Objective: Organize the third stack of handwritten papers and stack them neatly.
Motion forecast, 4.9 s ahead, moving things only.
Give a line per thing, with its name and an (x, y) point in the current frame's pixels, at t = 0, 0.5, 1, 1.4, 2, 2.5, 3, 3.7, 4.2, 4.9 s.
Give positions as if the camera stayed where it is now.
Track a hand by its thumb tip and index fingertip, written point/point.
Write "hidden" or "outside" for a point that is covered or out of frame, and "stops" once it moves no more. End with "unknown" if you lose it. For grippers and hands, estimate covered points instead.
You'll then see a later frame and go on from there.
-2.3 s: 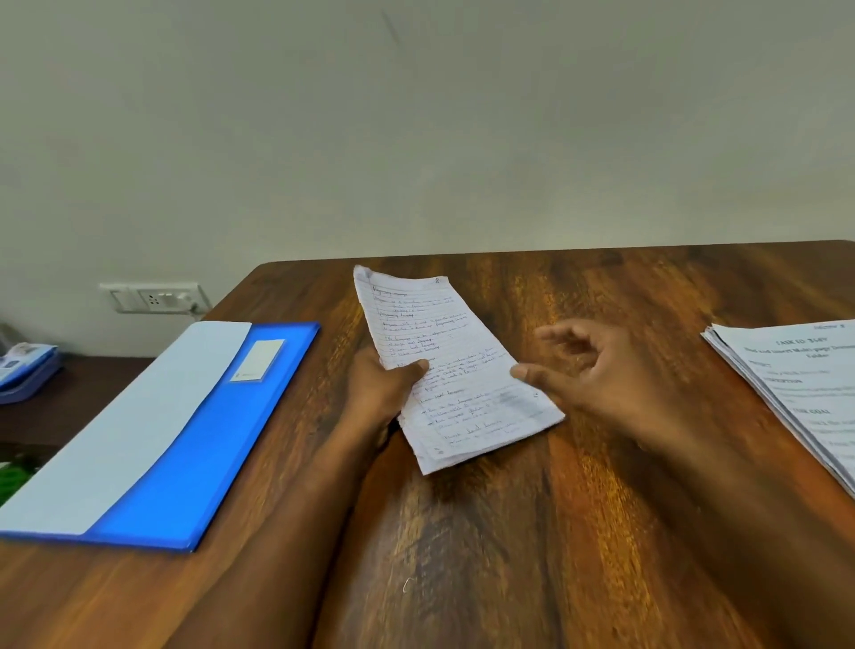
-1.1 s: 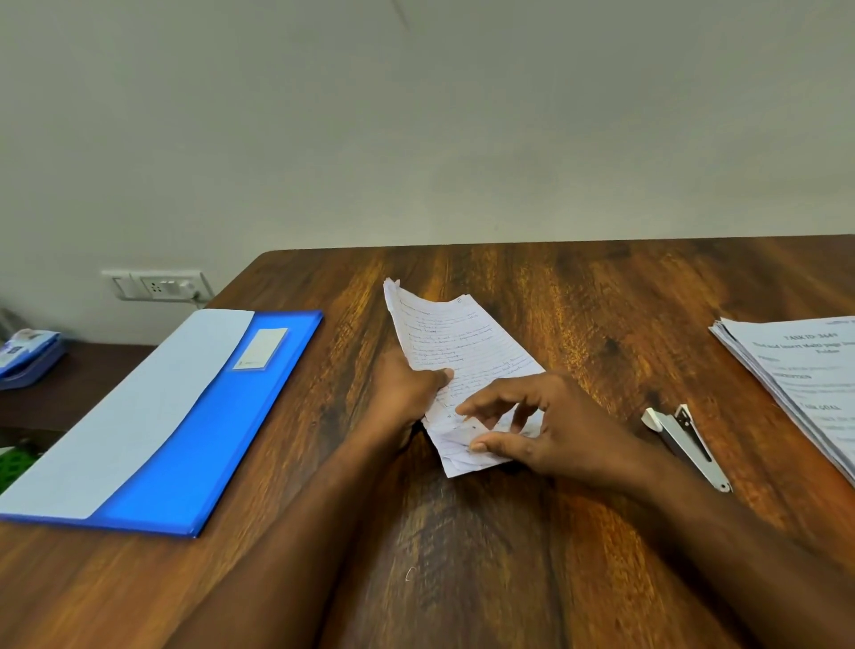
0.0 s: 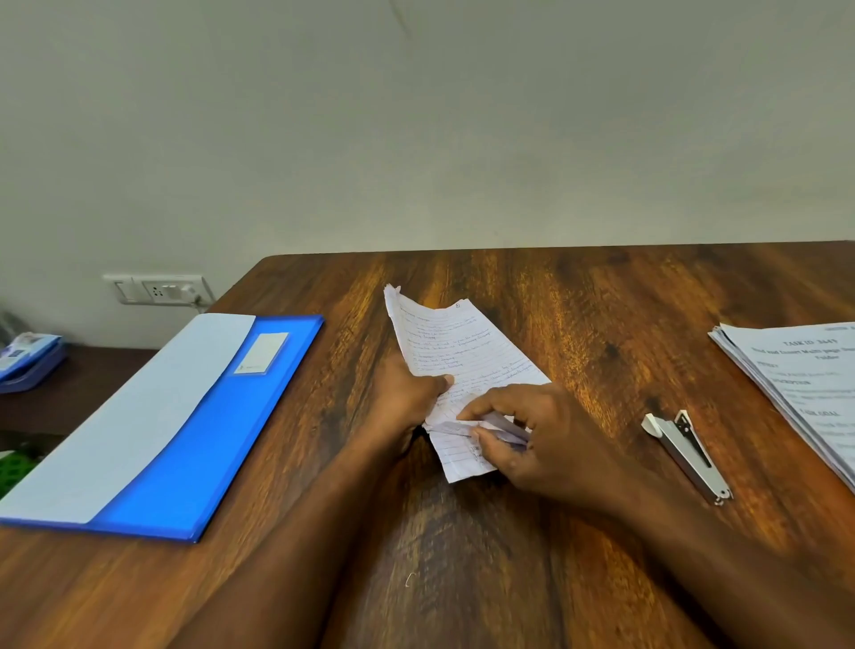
handwritten lined papers: (468, 372) (462, 371) (465, 373) (464, 372) (464, 373) (471, 374) (470, 374) (472, 376) (473, 374) (498, 336)
left hand: (449, 377)/(436, 347) (449, 379)/(435, 348) (448, 381)/(432, 348) (448, 381)/(438, 349) (448, 382)/(438, 347) (453, 383)/(439, 347) (452, 378)/(439, 345) (444, 382)/(431, 357) (446, 380)/(434, 353) (468, 348)/(443, 311)
right hand: (474, 436)/(462, 413) (478, 405)/(474, 396) (473, 423)/(461, 413) (472, 423)/(460, 400) (465, 427)/(463, 397) (471, 429)/(463, 404) (458, 441)/(446, 400) (447, 462)/(452, 461) (451, 461)/(430, 443) (541, 363)/(546, 344)

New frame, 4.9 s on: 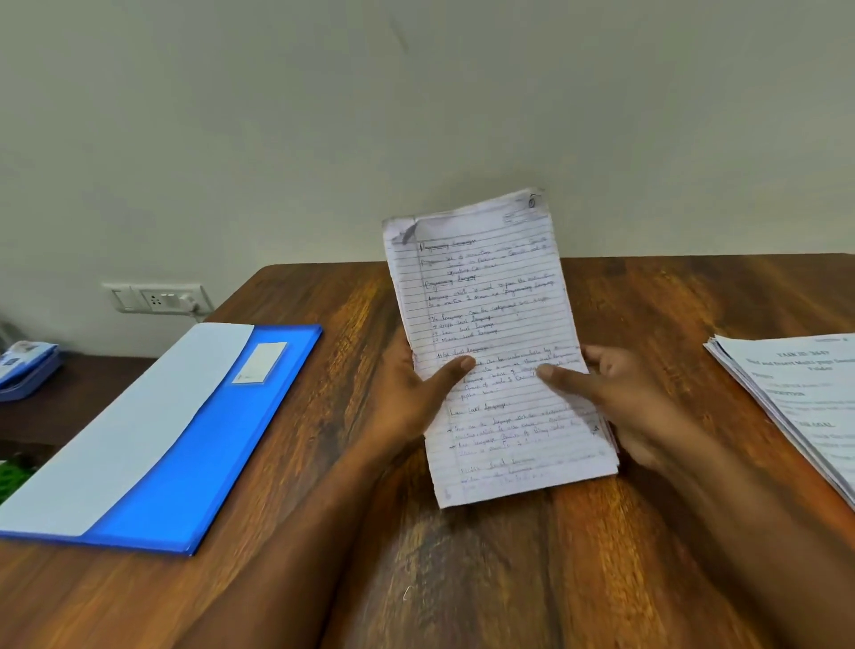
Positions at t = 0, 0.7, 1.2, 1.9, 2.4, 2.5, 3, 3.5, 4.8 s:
handwritten lined papers: (497, 348) (548, 319) (549, 314) (521, 257) (517, 289) (521, 277) (506, 353) (465, 411) (483, 345)
left hand: (467, 360)/(442, 323) (484, 409)/(491, 396) (473, 414)/(463, 412) (471, 336)/(477, 321) (480, 363)/(486, 345) (478, 362)/(483, 347) (429, 400)/(434, 383) (397, 432)/(404, 407) (418, 360)/(398, 329)
right hand: (540, 374)/(545, 355) (582, 344)/(582, 333) (584, 341)/(585, 329) (560, 327)/(580, 298) (531, 363)/(538, 352) (534, 362)/(540, 350) (590, 321)/(596, 303) (576, 358)/(578, 344) (558, 369)/(568, 339)

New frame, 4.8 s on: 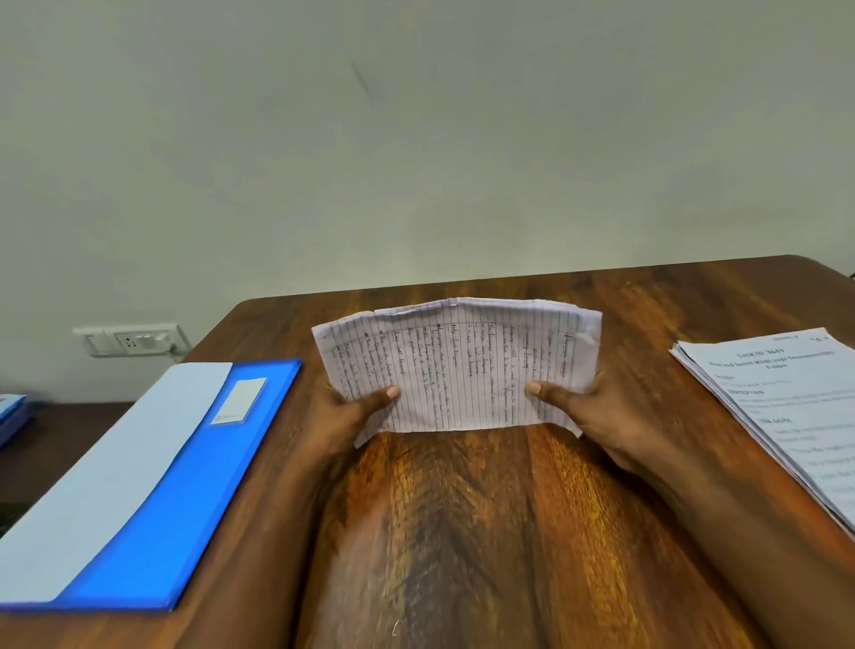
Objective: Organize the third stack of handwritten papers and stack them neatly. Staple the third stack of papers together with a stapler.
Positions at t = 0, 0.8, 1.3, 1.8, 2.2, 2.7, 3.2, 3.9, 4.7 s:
handwritten lined papers: (458, 368) (425, 377) (415, 406) (412, 425) (414, 430) (389, 434) (393, 436) (387, 440) (387, 443)
small metal stapler: (637, 468) (637, 468) (637, 468) (637, 468) (676, 479) (536, 458) (531, 437) (532, 444) hidden
left hand: (396, 387)/(374, 359) (373, 409)/(355, 380) (535, 464)/(522, 407) (507, 439)/(506, 432) (507, 442)/(509, 428) (491, 438)/(490, 405) (500, 443)/(497, 408) (494, 445)/(490, 418) (491, 439)/(487, 419)
right hand: (532, 386)/(539, 356) (544, 402)/(550, 392) (527, 421)/(533, 411) (566, 416)/(593, 401) (623, 481)/(633, 436) (523, 444)/(518, 452) (517, 416)/(514, 426) (510, 422)/(513, 422) (499, 399)/(512, 417)

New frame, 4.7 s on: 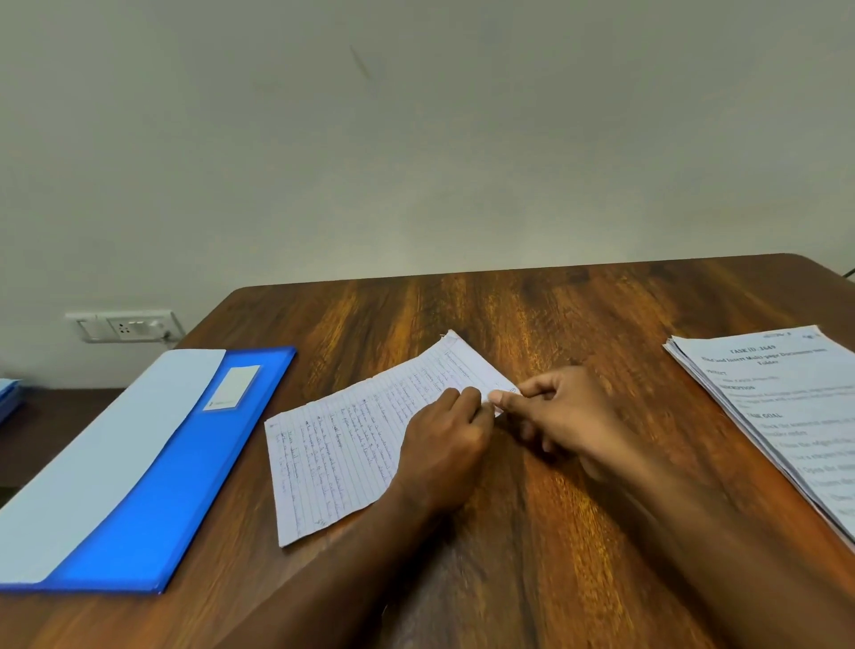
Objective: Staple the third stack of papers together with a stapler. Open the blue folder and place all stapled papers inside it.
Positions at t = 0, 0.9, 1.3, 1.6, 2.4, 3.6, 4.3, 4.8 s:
handwritten lined papers: (381, 431) (507, 466) (601, 469) (763, 458) outside (851, 432) stops
blue plastic folder: (140, 460) (140, 460) (140, 460) (140, 460) (140, 460) (26, 508) (196, 496) (399, 498)
left hand: (485, 430)/(481, 410) (467, 411)/(471, 389) (530, 413)/(525, 401) (678, 442)/(679, 429) (773, 430)/(749, 433) (256, 443)/(199, 408) (382, 497)/(352, 462) (482, 508)/(475, 480)
right hand: (494, 390)/(506, 408) (592, 328)/(590, 331) (637, 387)/(636, 394) (798, 363)/(796, 368) outside (329, 455)/(342, 422) (377, 450)/(385, 414) (495, 459)/(499, 425)

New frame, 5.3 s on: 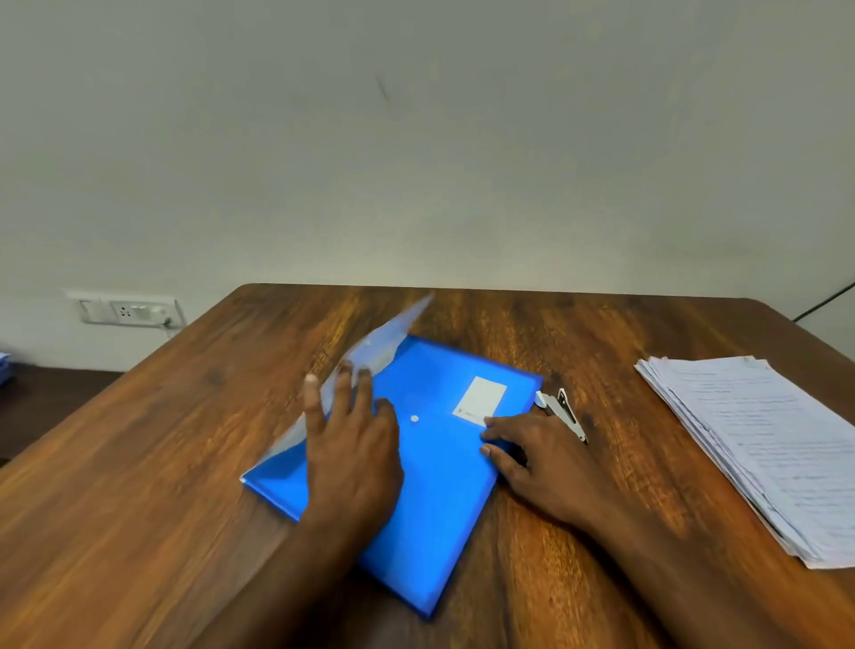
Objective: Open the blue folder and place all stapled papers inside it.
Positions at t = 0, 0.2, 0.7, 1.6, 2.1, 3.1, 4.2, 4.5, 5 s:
handwritten lined papers: (772, 439) (772, 439) (772, 439) (772, 439) (772, 439) (772, 439) (798, 459) (795, 470) (801, 474)
blue plastic folder: (407, 455) (397, 455) (388, 458) (373, 479) (395, 482) (416, 439) (443, 423) stops
left hand: (394, 437)/(385, 412) (365, 420)/(320, 411) (382, 434)/(340, 397) (384, 402)/(410, 396) (406, 408)/(423, 405) (593, 447)/(569, 394) (777, 468)/(720, 426) (755, 453)/(710, 438) (746, 455)/(724, 421)
right hand: (487, 450)/(484, 438) (489, 451)/(483, 435) (458, 475)/(457, 453) (496, 430)/(506, 411) (588, 428)/(608, 406) (638, 383)/(649, 378) (810, 408)/(834, 417) (793, 414)/(830, 426) (781, 408)/(832, 423)

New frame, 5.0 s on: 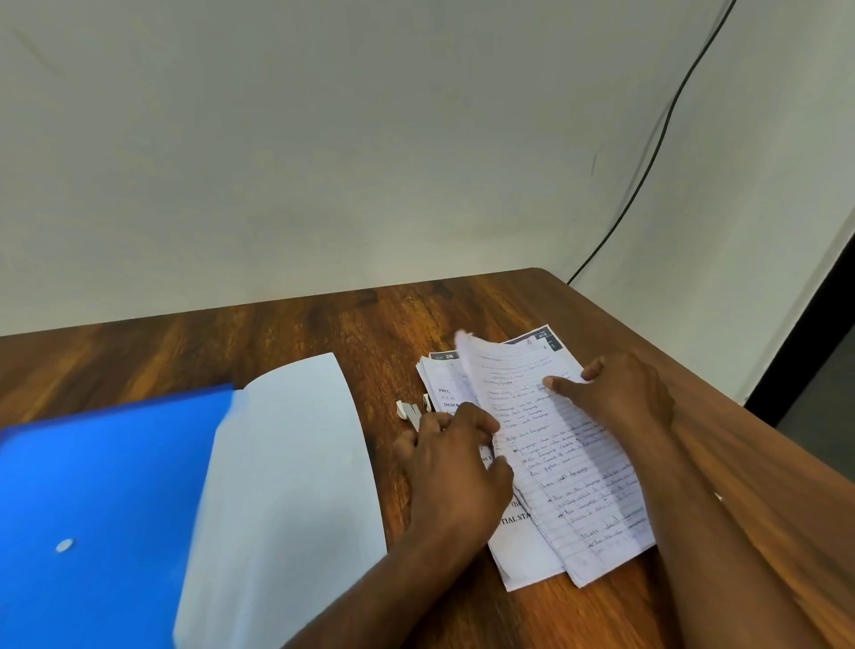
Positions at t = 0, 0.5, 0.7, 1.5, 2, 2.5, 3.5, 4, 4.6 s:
handwritten lined papers: (561, 448) (554, 457) (562, 460) (586, 488) (574, 515) (570, 506) (573, 523) (574, 512) (565, 513)
stack of printed papers: (521, 522) (521, 522) (521, 522) (521, 522) (518, 399) (518, 362) (536, 393) (536, 384) (528, 385)
left hand: (511, 446)/(490, 414) (540, 460)/(493, 402) (546, 473)/(504, 419) (503, 433)/(430, 359) (489, 442)/(486, 424) (465, 425)/(467, 400) (465, 434)/(480, 430) (464, 434)/(472, 423) (453, 429)/(467, 417)
right hand: (548, 378)/(588, 382) (551, 382)/(583, 378) (553, 381)/(583, 376) (566, 385)/(571, 396) (568, 381)/(577, 375) (588, 385)/(577, 378) (618, 375)/(609, 381) (596, 367)/(579, 361) (581, 375)/(567, 372)

